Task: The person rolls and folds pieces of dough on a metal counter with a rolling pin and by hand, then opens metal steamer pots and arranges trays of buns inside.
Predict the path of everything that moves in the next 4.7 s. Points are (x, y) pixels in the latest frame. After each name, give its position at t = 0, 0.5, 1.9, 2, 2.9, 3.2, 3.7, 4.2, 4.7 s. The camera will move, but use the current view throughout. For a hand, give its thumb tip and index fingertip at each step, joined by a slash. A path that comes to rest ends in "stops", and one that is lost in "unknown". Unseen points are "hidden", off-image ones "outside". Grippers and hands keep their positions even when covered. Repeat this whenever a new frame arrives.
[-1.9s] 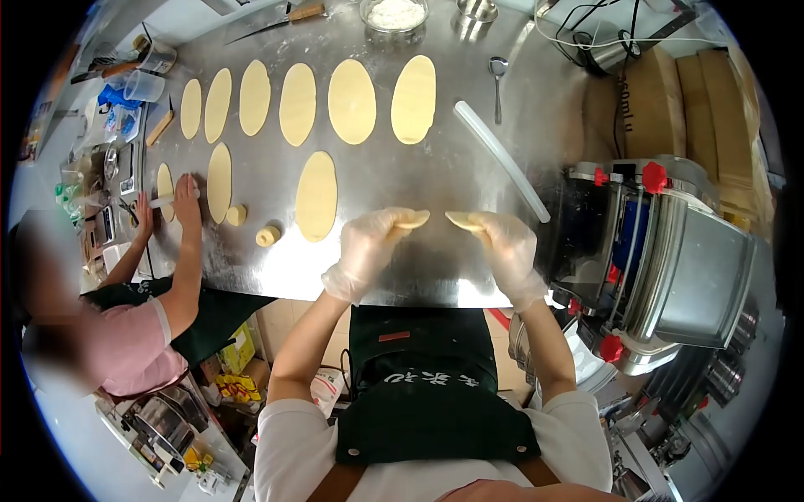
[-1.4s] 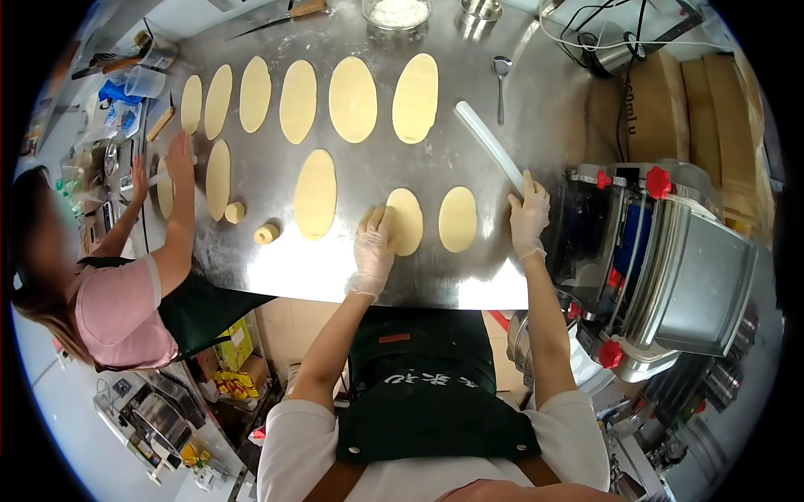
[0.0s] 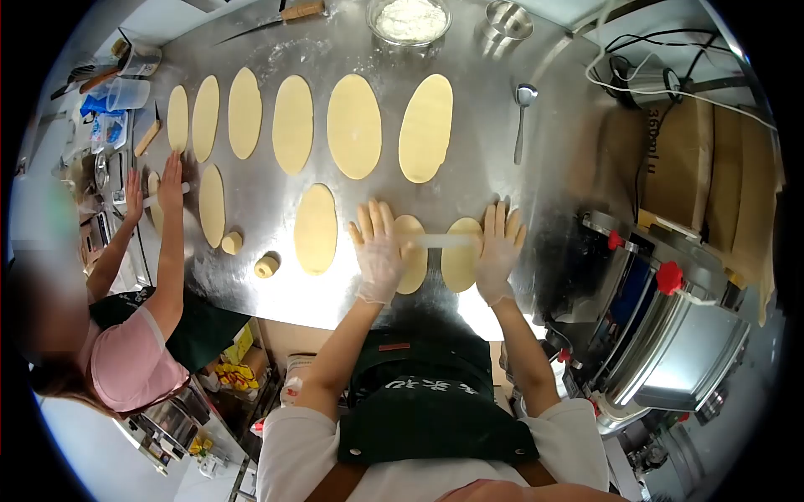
white rolling pin: (437, 240) (438, 206) (434, 291) (434, 296) (440, 256) (442, 218) (439, 202) (439, 239) (437, 282)
left hand: (407, 243)/(383, 205) (411, 170)/(385, 131) (408, 296)/(387, 266) (406, 306)/(388, 278) (411, 253)/(389, 215) (413, 181)/(386, 139) (411, 183)/(386, 141) (405, 214)/(379, 177) (415, 291)/(397, 256)
right hand: (477, 234)/(494, 205) (476, 170)/(493, 140) (473, 295)/(480, 273) (472, 305)/(477, 283) (471, 248)/(492, 218) (483, 171)/(502, 144) (471, 191)/(479, 161) (476, 235)/(477, 208) (470, 285)/(480, 259)

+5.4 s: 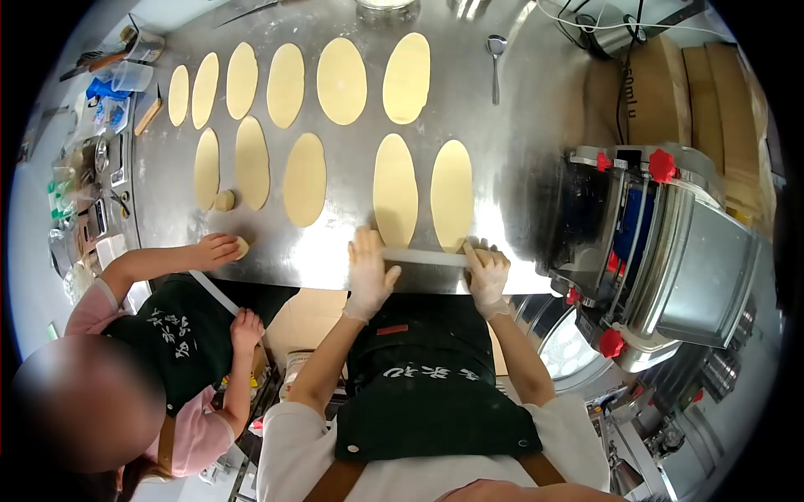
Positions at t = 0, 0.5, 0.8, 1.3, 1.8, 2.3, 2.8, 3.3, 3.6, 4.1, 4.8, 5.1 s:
white rolling pin: (430, 257) (545, 134) stops
flat oval dough sheet: (394, 192) (394, 192) (397, 195) (386, 211) (392, 255) (355, 190) (353, 188) stops
flat oval dough sheet: (452, 196) (452, 196) (452, 196) (452, 196) (452, 196) (452, 196) (452, 195) (450, 210) (460, 252) (418, 181) (410, 182) (404, 181)
left hand: (398, 268)/(372, 231) (355, 260)/(338, 238) (352, 246)/(341, 227) (367, 211)/(347, 184) (390, 262)/(389, 247) (351, 221)/(352, 222) (349, 249)/(348, 243) (413, 213)/(402, 189) (444, 239)/(455, 220) (402, 145)/(411, 134) (418, 176)/(408, 134) (402, 190)/(378, 145)
right hand: (474, 262)/(471, 238) (493, 149)/(498, 134) (394, 139)/(396, 133) (396, 186)/(379, 173) (392, 258)/(376, 245) (342, 141)/(342, 134) (454, 147)/(461, 141) (460, 186)/(451, 172) (480, 285)/(467, 278) (441, 228)/(428, 215) (392, 260)/(391, 228) (402, 261)/(402, 229)

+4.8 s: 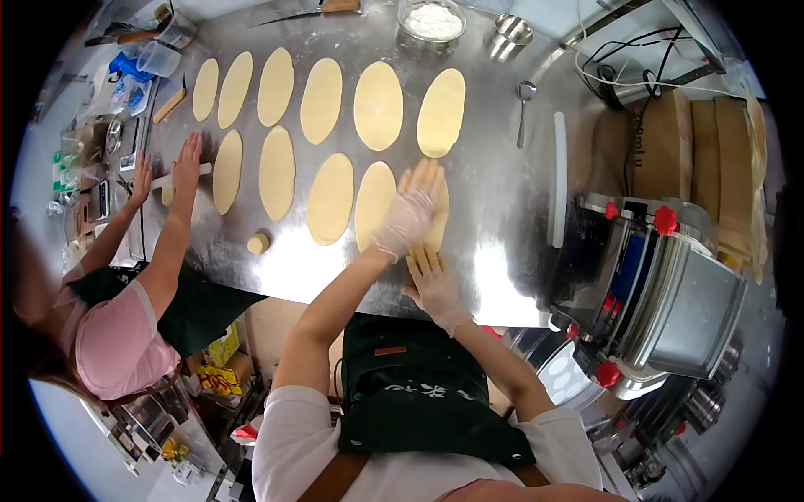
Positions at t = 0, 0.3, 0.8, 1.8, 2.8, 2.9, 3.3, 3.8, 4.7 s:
white rolling pin: (560, 179) (560, 179) (560, 179) (560, 229) (513, 263) (514, 257) (524, 234) (515, 254) (497, 313)
pale yellow dough piece: (258, 243) (258, 243) (261, 241) hidden (494, 253) (496, 251) (504, 241) (499, 243) (497, 255)
left hand: (442, 209)/(439, 169) (428, 221)/(411, 176) (272, 241)/(251, 229) (524, 261)/(512, 215) (482, 258)/(471, 218) (485, 251)/(474, 212) (498, 204)/(488, 164) (487, 247)/(479, 206) (490, 233)/(506, 220)
right hand: (408, 287)/(411, 256) (417, 288)/(422, 258) (428, 281)/(428, 259) (541, 267)/(558, 250) (514, 269)/(526, 242) (516, 255)/(533, 230) (530, 206)/(550, 185) (522, 243)/(537, 221) (509, 319)/(506, 301)

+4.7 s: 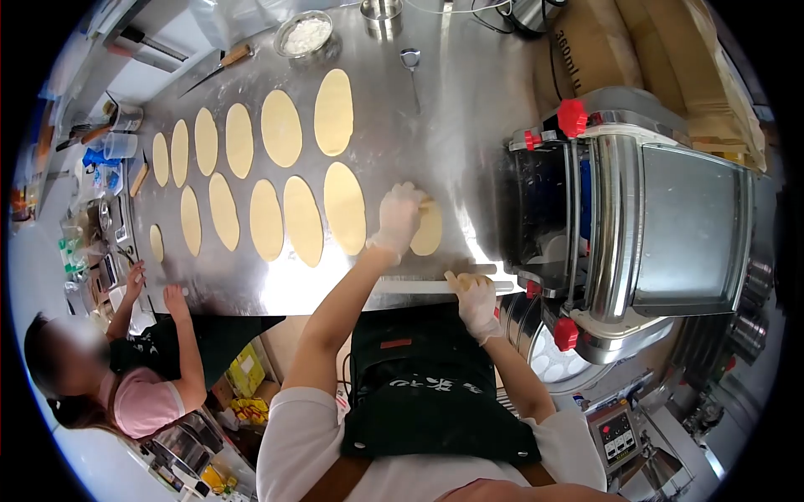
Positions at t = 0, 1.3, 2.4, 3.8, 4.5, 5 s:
white rolling pin: (442, 287) (434, 221) (430, 187) (430, 175) (432, 152) (435, 216)
pale yellow dough piece: (426, 227) (418, 211) (416, 196) stops
left hand: (412, 208)/(425, 191) (411, 230)/(384, 194) (403, 185)/(379, 149) (399, 143)/(374, 109) (397, 125)/(367, 91) (399, 183)/(374, 149)
right hand: (461, 291)/(449, 273) (445, 227)/(445, 199) (440, 175)/(450, 148) (432, 134)/(444, 107) (439, 158)/(432, 134) (443, 175)/(452, 146)

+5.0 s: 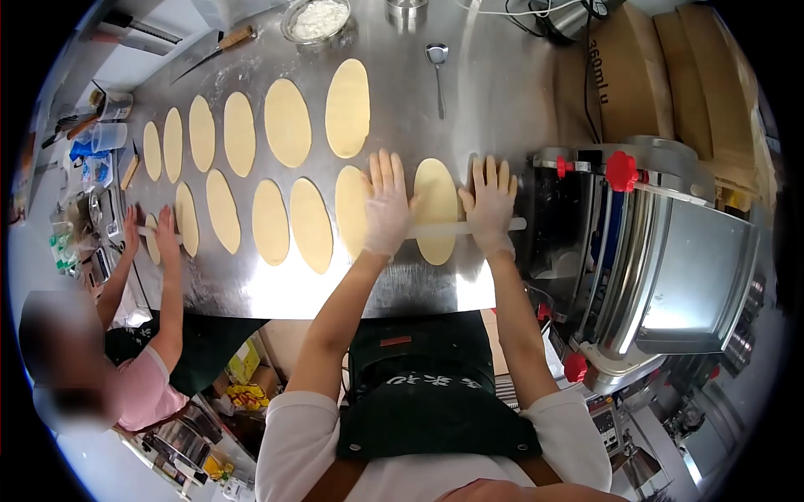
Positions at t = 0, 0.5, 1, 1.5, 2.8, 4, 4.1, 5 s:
white rolling pin: (452, 228) (452, 276) (508, 173) stops
pale yellow dough piece: (435, 211) (434, 215) (433, 219) (431, 224) (270, 304) (223, 278) stops
notched oval dough sheet: (348, 108) (348, 108) (348, 108) (348, 108) (348, 108) (354, 108) (362, 108) (349, 192)
left hand: (418, 194)/(394, 157) (424, 295)/(404, 260) (389, 287)/(359, 262) (386, 281)/(371, 257) (252, 280)/(260, 274) (229, 293)/(208, 273) (234, 297)/(214, 278) (337, 209)/(353, 202)
right hand: (465, 188)/(477, 159) (474, 279)/(473, 261) (464, 180)/(466, 168) (433, 177)/(429, 171) (286, 346)/(280, 341) (350, 65)/(355, 58) (354, 61)/(359, 55) (371, 149)/(351, 168)

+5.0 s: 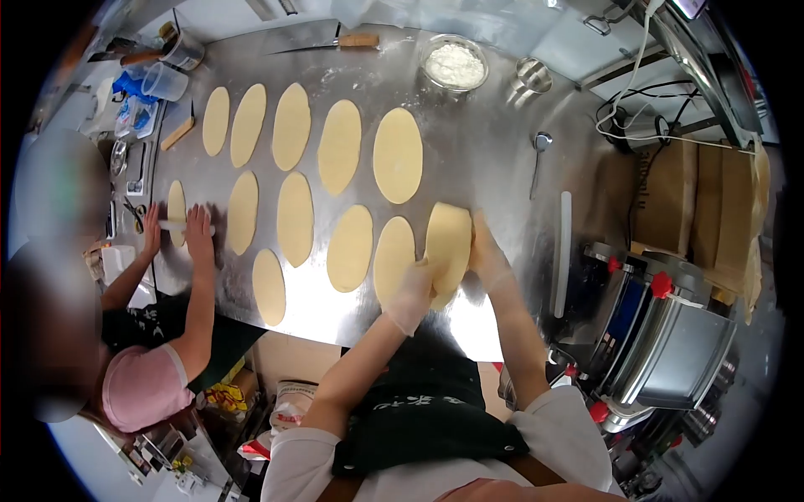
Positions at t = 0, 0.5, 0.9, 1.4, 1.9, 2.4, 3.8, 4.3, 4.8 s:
notched oval dough sheet: (447, 245) (335, 314) (310, 306) (304, 307) (304, 307) (303, 302) (303, 302) (303, 302) (298, 308)
left hand: (445, 261)/(455, 256) (331, 333)/(335, 328) (310, 332)/(314, 328) (297, 342)/(293, 337) (285, 300)/(281, 295) (280, 258)/(277, 253) (282, 230)/(281, 226) (282, 243)/(271, 220) (274, 293)/(264, 280)
right hand: (477, 212)/(449, 221) (334, 287)/(330, 278) (307, 278)/(306, 265) (322, 310)/(310, 302) (310, 272)/(311, 265) (302, 189)/(306, 180) (294, 174)/(295, 169) (304, 192)/(298, 176) (311, 274)/(306, 270)

